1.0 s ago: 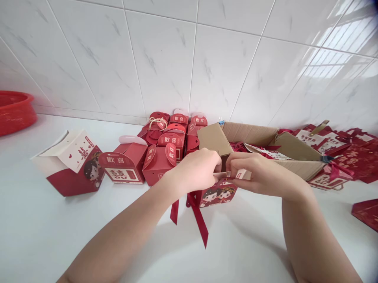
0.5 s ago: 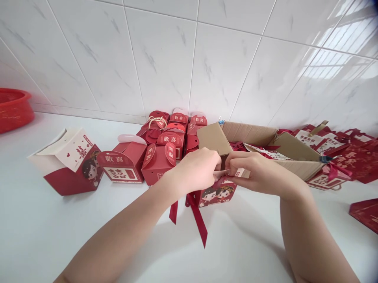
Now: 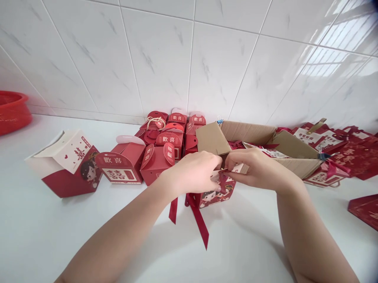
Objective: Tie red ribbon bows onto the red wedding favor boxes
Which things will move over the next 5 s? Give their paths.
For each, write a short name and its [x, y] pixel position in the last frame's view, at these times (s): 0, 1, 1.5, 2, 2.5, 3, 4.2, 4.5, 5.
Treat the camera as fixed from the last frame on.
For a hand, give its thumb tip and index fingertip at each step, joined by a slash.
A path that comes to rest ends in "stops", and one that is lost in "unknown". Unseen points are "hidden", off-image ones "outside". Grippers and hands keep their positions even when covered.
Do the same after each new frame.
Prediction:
red and cream favor box with cartoon couple: [216, 189] [219, 186] [218, 189] [216, 190] [216, 190] [213, 190] [216, 197] [215, 195] [212, 189]
red satin ribbon: [223, 173] [221, 168] [220, 166] [207, 157] [210, 159] [237, 156] [262, 160] [262, 160] [256, 156]
left hand: [220, 186]/[212, 179] [215, 170]/[210, 174] [224, 169]/[215, 179] [218, 163]/[203, 165] [198, 154]/[201, 151] [218, 148]/[222, 149] [249, 164]/[253, 167] [248, 164]/[251, 170] [251, 161]/[251, 163]
right hand: [231, 174]/[233, 175] [229, 173]/[229, 167] [229, 176]/[225, 169] [228, 178]/[226, 177] [230, 177]/[225, 176] [243, 175]/[242, 176] [253, 173]/[253, 175] [252, 173]/[252, 173] [247, 168]/[245, 168]

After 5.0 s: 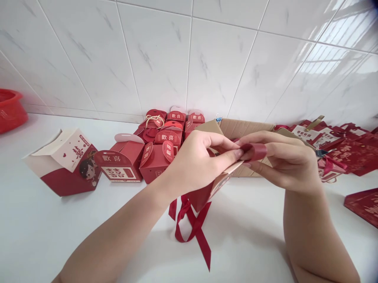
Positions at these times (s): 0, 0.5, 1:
red and cream favor box with cartoon couple: [211, 185] [226, 177] [234, 165]
red satin ribbon: [254, 152] [248, 149] [246, 148]
left hand: [249, 156]/[249, 159] [248, 163]/[245, 152] [239, 150]/[239, 148]
right hand: [246, 164]/[244, 163] [247, 156]/[245, 157] [248, 153]/[254, 138]

